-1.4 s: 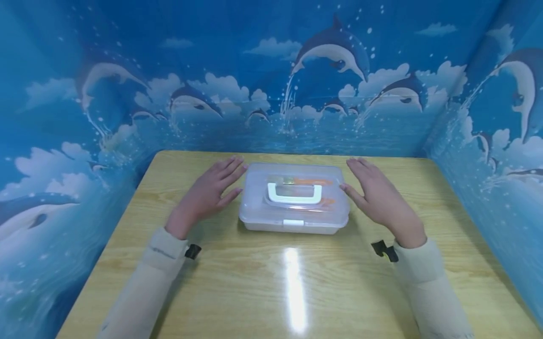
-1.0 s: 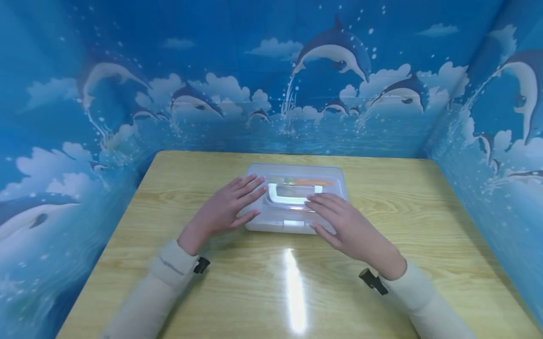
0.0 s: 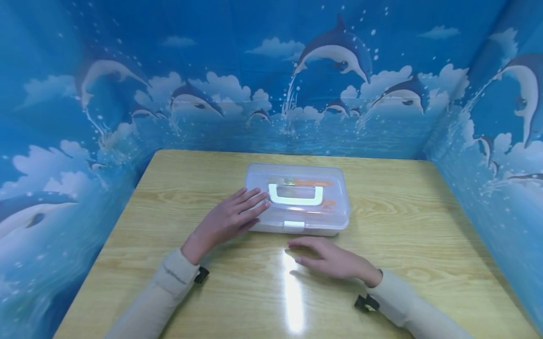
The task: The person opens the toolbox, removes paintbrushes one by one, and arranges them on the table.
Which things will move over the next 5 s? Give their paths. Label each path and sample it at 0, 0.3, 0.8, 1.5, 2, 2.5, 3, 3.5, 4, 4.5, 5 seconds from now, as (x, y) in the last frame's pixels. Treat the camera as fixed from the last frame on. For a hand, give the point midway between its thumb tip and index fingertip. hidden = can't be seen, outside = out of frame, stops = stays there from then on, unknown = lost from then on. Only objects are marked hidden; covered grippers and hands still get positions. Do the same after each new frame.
right hand: (292, 250) (294, 241) (296, 236) (296, 231) (297, 229) (296, 229) (296, 229) (296, 228) (296, 227) (296, 226) (295, 231)

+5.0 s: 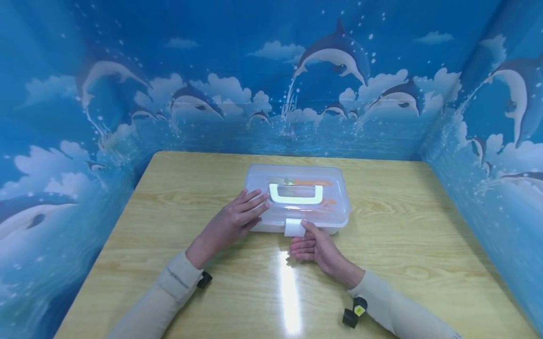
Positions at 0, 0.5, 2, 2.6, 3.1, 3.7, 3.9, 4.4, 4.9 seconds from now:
right hand: (296, 231) (297, 231) (300, 242) (303, 244) (325, 228) (334, 213) stops

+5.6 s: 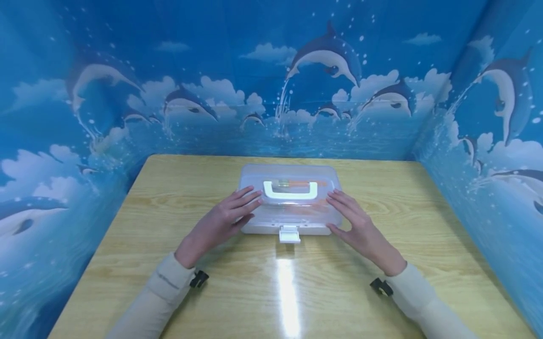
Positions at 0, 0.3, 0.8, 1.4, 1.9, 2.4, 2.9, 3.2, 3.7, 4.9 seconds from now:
translucent plastic toolbox with white handle: (290, 201) (289, 200) (289, 200) (287, 199) (289, 197) (289, 196) (289, 196) (289, 195) (289, 193) (288, 189)
left hand: (256, 210) (256, 210) (250, 212) (243, 222) (239, 230) (234, 238) (236, 239) stops
right hand: (328, 214) (328, 214) (328, 206) (331, 195) (332, 186) (331, 175) (332, 172) (333, 169) (331, 162) (329, 148)

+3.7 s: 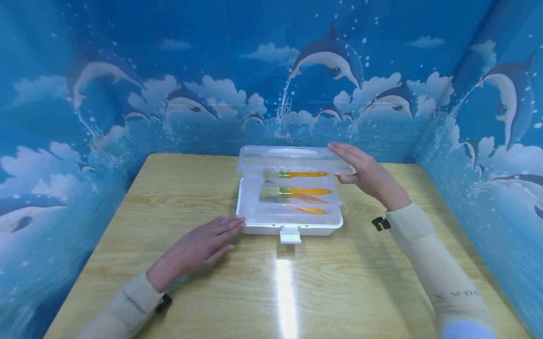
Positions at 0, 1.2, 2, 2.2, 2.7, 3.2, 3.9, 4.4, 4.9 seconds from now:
right hand: (333, 164) (331, 149) (330, 145) (330, 142) (332, 136) (332, 128) (334, 126) (333, 124) (331, 123)

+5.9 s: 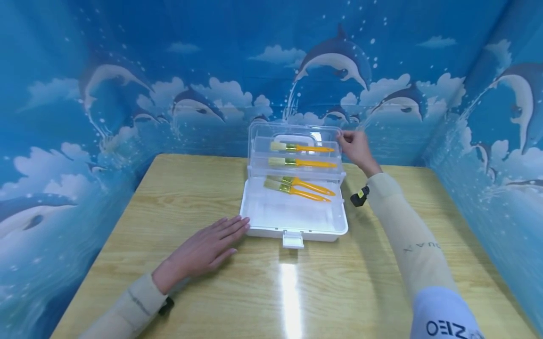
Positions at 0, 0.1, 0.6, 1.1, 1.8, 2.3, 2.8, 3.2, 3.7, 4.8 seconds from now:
right hand: (335, 135) (335, 135) (332, 138) (330, 141) (327, 146) (327, 152) (328, 159) (326, 159) (333, 161) (329, 181)

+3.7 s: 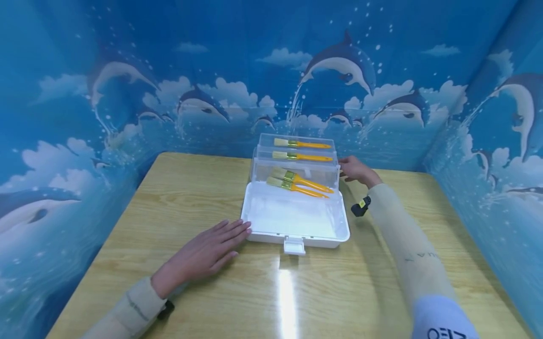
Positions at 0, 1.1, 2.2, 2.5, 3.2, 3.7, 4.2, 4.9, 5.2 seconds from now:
orange-handled paintbrush: (297, 189) (297, 189) (297, 189) (297, 188) (299, 188) (300, 187) (299, 184) (305, 183) (312, 181)
right hand: (335, 164) (333, 183) (299, 191) (296, 192) (299, 191) (298, 190) (297, 188) (303, 188) (311, 185)

